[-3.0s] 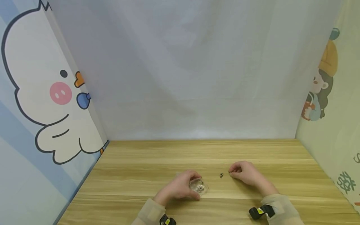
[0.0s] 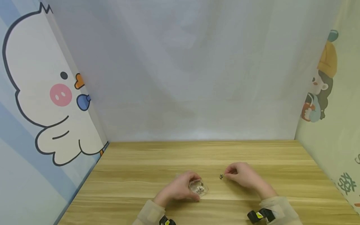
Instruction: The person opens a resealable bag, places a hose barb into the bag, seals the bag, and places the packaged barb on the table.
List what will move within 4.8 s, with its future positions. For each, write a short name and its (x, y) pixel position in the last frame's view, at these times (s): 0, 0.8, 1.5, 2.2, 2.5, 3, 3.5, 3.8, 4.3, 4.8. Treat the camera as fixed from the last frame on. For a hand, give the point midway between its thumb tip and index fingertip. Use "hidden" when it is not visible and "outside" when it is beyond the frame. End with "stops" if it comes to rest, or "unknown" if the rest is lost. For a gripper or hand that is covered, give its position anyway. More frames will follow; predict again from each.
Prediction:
small metal hose barb: (224, 174) (212, 181) (206, 183) (203, 186) hidden hidden hidden hidden hidden hidden
right hand: (220, 172) (208, 178) (203, 180) (199, 182) (200, 181) (206, 180) (215, 173) (219, 171) (216, 169) (215, 171)

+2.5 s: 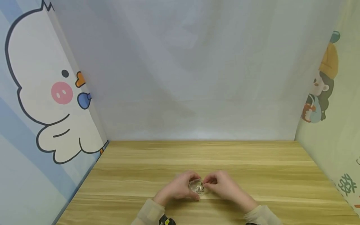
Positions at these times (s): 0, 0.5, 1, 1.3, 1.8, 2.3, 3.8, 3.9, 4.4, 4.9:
right hand: (200, 180) (206, 180) (216, 173) (219, 171) (216, 169) (215, 171) (218, 175) stops

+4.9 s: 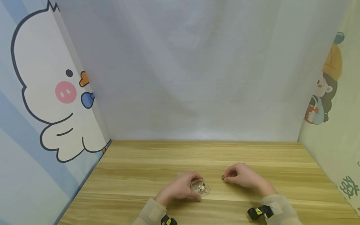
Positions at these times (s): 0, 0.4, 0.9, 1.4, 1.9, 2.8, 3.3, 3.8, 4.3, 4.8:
small metal hose barb: (224, 179) (219, 181) (209, 186) (203, 187) (203, 187) hidden hidden hidden hidden hidden
right hand: (219, 176) (215, 177) (206, 183) (201, 184) (200, 183) (207, 177) (216, 168) (217, 170) (218, 172) (218, 173)

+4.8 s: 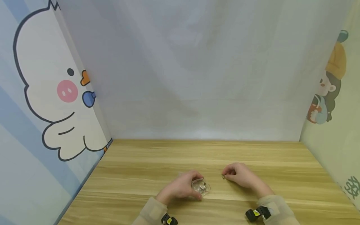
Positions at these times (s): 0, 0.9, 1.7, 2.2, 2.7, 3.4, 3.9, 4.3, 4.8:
small metal hose barb: (224, 176) (224, 175) (225, 175) (225, 175) (223, 175) (219, 177) (215, 180) (210, 182) (205, 184)
right hand: (219, 172) (220, 172) (220, 172) (220, 172) (219, 172) (215, 174) (211, 177) (207, 179) (202, 182)

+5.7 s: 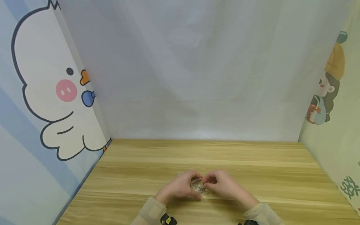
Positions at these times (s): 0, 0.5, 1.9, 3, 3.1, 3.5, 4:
right hand: (201, 181) (201, 181) (216, 170) (217, 175) stops

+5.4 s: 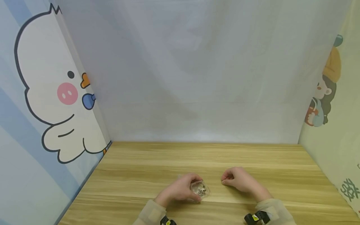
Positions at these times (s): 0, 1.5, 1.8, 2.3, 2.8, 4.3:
small metal hose barb: (222, 181) (210, 184) (207, 186) (203, 187) (204, 187) hidden
right hand: (217, 178) (207, 181) (204, 183) (202, 184) (201, 184) (202, 190)

